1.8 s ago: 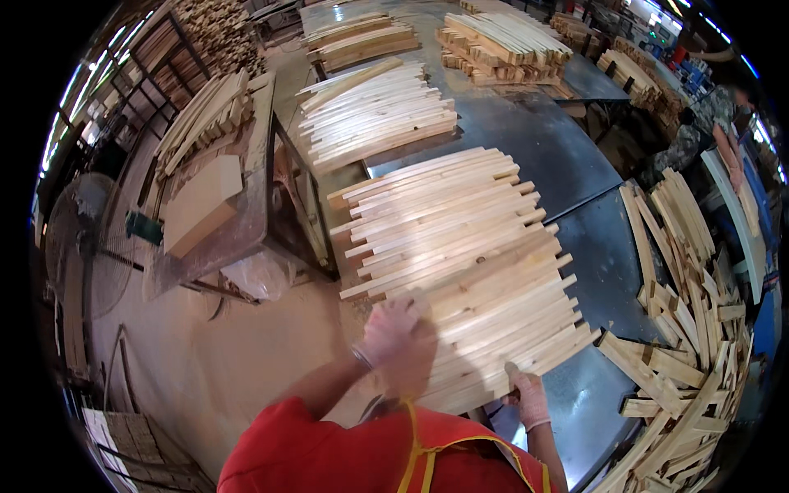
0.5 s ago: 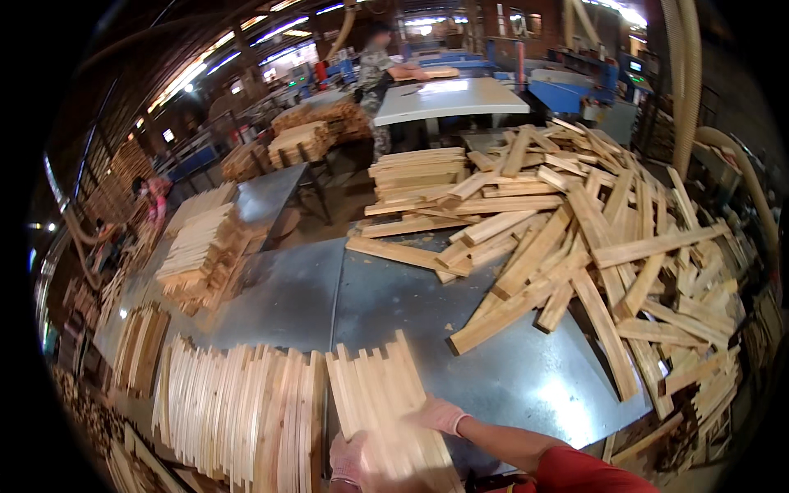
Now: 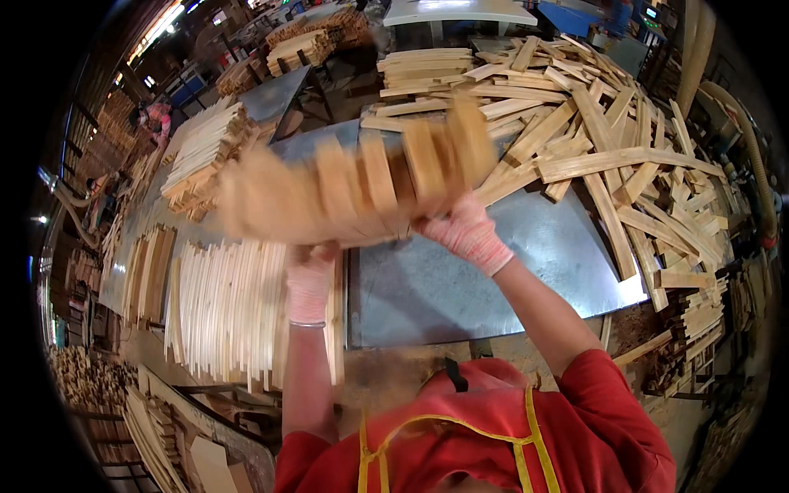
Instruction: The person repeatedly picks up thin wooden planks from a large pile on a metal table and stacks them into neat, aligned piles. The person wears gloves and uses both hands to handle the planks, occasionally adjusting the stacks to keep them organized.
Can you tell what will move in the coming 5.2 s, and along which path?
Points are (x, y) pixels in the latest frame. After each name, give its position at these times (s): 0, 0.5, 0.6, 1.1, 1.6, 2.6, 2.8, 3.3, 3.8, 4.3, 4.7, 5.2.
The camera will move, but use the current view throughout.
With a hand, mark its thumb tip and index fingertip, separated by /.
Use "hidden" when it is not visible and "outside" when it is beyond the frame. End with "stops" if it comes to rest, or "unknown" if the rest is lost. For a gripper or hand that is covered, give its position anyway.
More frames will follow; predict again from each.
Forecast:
bundle of wooden planks: (357, 185) (376, 297) stops
wooden plank: (623, 158) (623, 158) (623, 158) (576, 174) (535, 251) (410, 280) (410, 280) hidden hidden hidden hidden hidden
wooden plank: (607, 222) (607, 222) (607, 222) (607, 222) (602, 216) (435, 232) (441, 238) (452, 232) (434, 276) hidden hidden hidden
wooden plank: hidden hidden hidden hidden hidden (535, 151) (535, 151) (534, 177) (449, 263) (438, 285) hidden hidden
wooden plank: hidden hidden hidden hidden hidden hidden hidden (599, 157) (599, 157) (554, 222) (556, 261) (516, 245)
wooden plank: hidden hidden hidden hidden hidden hidden hidden hidden hidden hidden (608, 203) (562, 221)
left hand: (315, 243)/(310, 217) (331, 328)/(331, 310) (344, 331)/(343, 310) (491, 335)/(485, 303) (510, 308)/(494, 279) (441, 346)/(419, 323) (438, 324)/(407, 302) (464, 308)/(434, 298) (471, 341)/(447, 320) (491, 336)/(480, 302) (519, 313)/(508, 277) (522, 316)/(515, 309)
right hand: (417, 227)/(434, 172) (438, 320)/(432, 294) (449, 317)/(445, 293) (535, 207)/(527, 194) (602, 232)/(606, 206) (474, 309)/(460, 301) (517, 205)/(511, 180) (531, 207)/(526, 196) (456, 325)/(457, 309) (535, 231)/(529, 218) (621, 211)/(635, 191) (582, 255)/(587, 226)

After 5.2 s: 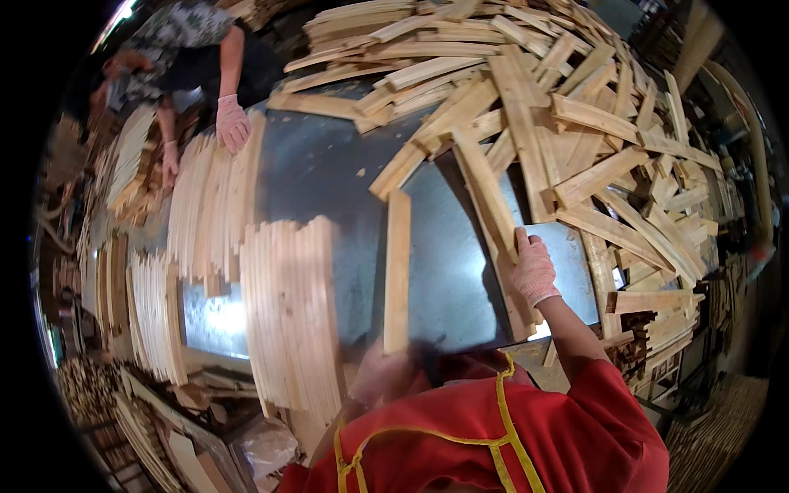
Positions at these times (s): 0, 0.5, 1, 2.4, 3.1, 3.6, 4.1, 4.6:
wooden plank: (397, 271) (333, 305) (323, 302) hidden hidden hidden hidden hidden
wooden plank: (491, 216) (396, 288) (339, 296) (351, 293) hidden hidden hidden hidden
wooden plank: (499, 259) (446, 261) (446, 267) (366, 294) (363, 303) hidden hidden hidden
pair of wooden planks: hidden (598, 179) (598, 179) (598, 179) (604, 162) (557, 248) (530, 286) (367, 336)
left hand: (410, 349)/(409, 333) (354, 374)/(329, 354) (386, 365)/(363, 337) (381, 362)/(357, 338) (445, 348)/(434, 313) (478, 330)/(459, 289) (454, 328)/(449, 313) (414, 398)/(389, 381)
right hand: (511, 262)/(524, 225) (408, 326)/(409, 299) (445, 278)/(455, 256) (378, 356)/(385, 333) (560, 180)/(548, 187) (486, 339)/(491, 342) (520, 293)/(517, 280) (389, 336)/(394, 315)

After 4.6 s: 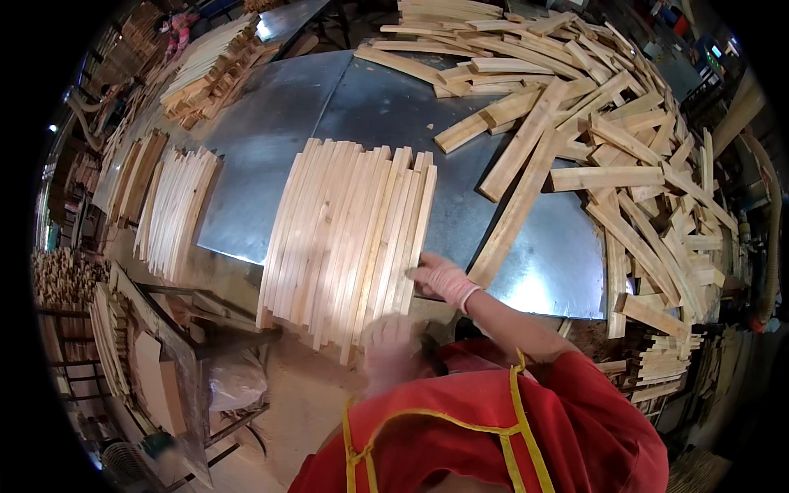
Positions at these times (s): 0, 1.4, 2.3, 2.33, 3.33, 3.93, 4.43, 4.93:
bundle of wooden planks: (323, 237) (275, 229) (217, 193) stops
pair of wooden planks: (411, 240) (308, 197) hidden hidden hidden hidden hidden hidden
pair of wooden planks: hidden hidden (507, 163) (510, 167) (367, 189) (268, 216) hidden hidden
pair of wooden planks: hidden hidden hidden hidden (535, 189) (532, 200) (522, 176) (381, 196)
left hand: (420, 345)/(402, 319) (390, 291)/(385, 259) (326, 250)/(320, 219) (337, 246)/(332, 215) (343, 260)/(333, 252) (334, 236)/(319, 207) (475, 203)/(466, 190) (347, 270)/(335, 260)
right hand: (414, 274)/(420, 260) (366, 230)/(389, 231) (539, 156)/(545, 174) (530, 159)/(536, 174) (351, 238)/(362, 230) (555, 206)/(558, 211) (522, 190)/(514, 187) (372, 234)/(387, 232)

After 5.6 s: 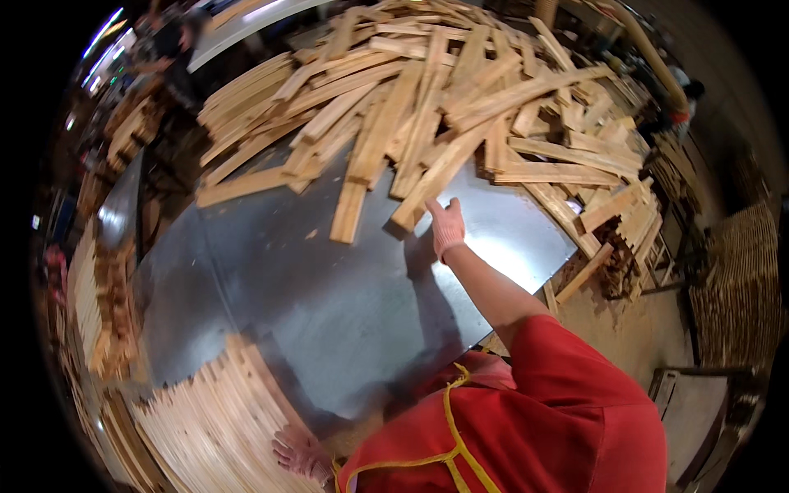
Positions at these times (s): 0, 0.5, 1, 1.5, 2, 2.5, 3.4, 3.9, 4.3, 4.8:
wooden plank: (438, 179) (480, 187) (486, 180) (360, 283) (274, 395) hidden hidden hidden hidden hidden
wooden plank: (616, 206) (616, 206) (567, 208) (326, 309) (269, 405) hidden hidden hidden hidden hidden
pair of wooden planks: hidden hidden hidden (390, 192) (390, 192) (370, 263) (304, 344) (289, 366) hidden hidden
wooden plank: hidden hidden hidden (417, 217) (417, 217) (414, 206) (390, 209) (399, 222) (445, 180) (410, 268)
wooden plank: hidden hidden hidden hidden (348, 189) (348, 189) (348, 189) (348, 189) (358, 180) (391, 288)
left hand: (303, 441)/(272, 435) (390, 308)/(364, 274) (394, 321)/(384, 298) (373, 360)/(364, 346) (304, 409)/(270, 400) (355, 335)/(332, 306) (345, 395)/(303, 385) (330, 350)/(292, 333) (363, 229)/(335, 212) (426, 367)/(412, 344)
right hand: (429, 204)/(443, 201) (531, 207)/(542, 203) (548, 226)/(533, 222) (398, 375)/(386, 362) (426, 255)/(422, 251) (407, 215)/(410, 205) (357, 387)/(341, 379) (424, 237)/(410, 205) (448, 200)/(451, 191) (415, 323)/(414, 304)

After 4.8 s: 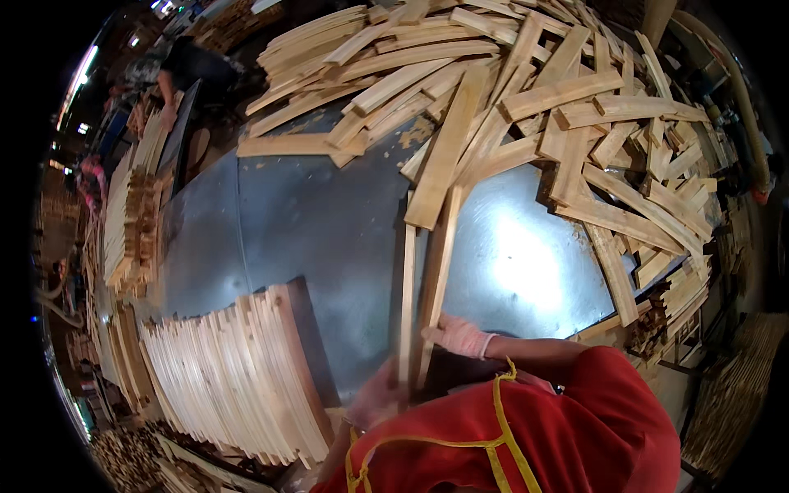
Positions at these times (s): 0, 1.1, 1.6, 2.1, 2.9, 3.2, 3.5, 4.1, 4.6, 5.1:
wooden plank: (446, 145) (446, 145) (472, 193) (361, 321) (318, 373) hidden hidden hidden hidden hidden
wooden plank with dark knot: hidden hidden (463, 194) (403, 280) (545, 206) (630, 182) (620, 190) (542, 269) (501, 285) (682, 306)
pair of wooden planks: hidden hidden hidden hidden hidden (580, 143) (577, 123) (508, 296) (418, 316) hidden
left hand: (415, 388)/(413, 357) (353, 270)/(332, 234) (438, 273)/(433, 257) (385, 389)/(377, 375) (435, 350)/(425, 318) (516, 222)/(509, 172) (543, 189)/(514, 142) (497, 330)/(473, 285) (411, 355)/(387, 331) (359, 328)/(344, 313)
right hand: (423, 336)/(432, 313) (507, 161)/(504, 164) (460, 208)/(475, 181) (405, 336)/(405, 324) (547, 239)/(532, 219) (634, 202)/(619, 210) (630, 212)/(606, 204) (496, 327)/(493, 305) (479, 359)/(474, 336) (652, 326)/(657, 326)

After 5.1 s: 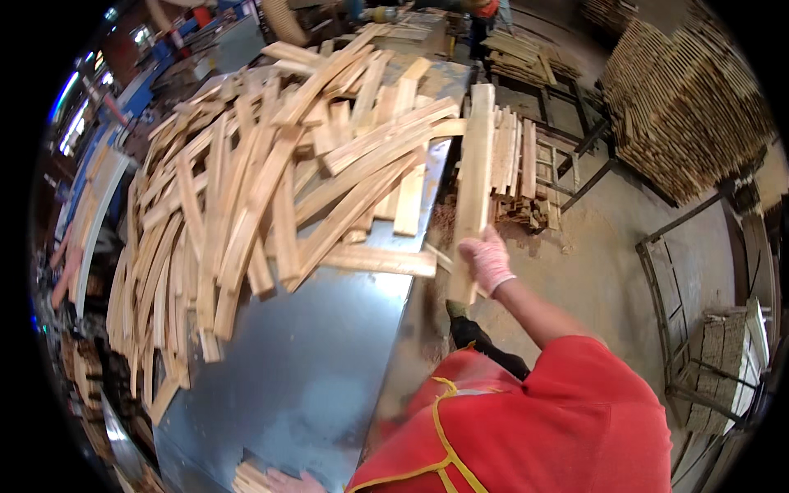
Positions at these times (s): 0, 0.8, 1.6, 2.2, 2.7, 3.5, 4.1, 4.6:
wooden plank with dark knot: (472, 191) (518, 167) (518, 156) hidden hidden hidden hidden hidden
wooden plank: hidden (256, 265) (368, 382) (276, 421) (293, 445) (295, 408) hidden hidden
wooden plank: hidden hidden hidden (241, 229) (252, 288) (280, 252) (294, 309) (304, 286)
left hand: (289, 468)/(270, 468) (267, 294)/(283, 302) (293, 383)/(281, 384) (283, 470)/(263, 484) (255, 450)/(257, 452) (334, 441)/(313, 441) (317, 439)/(278, 439) (315, 368)/(286, 352)
right hand: (463, 243)/(473, 232) (511, 180)/(519, 181) (499, 169)/(499, 162) (362, 280)/(357, 267) (253, 262)/(260, 257) (312, 423)/(316, 420) (311, 237)/(320, 215) (317, 262)/(319, 241)

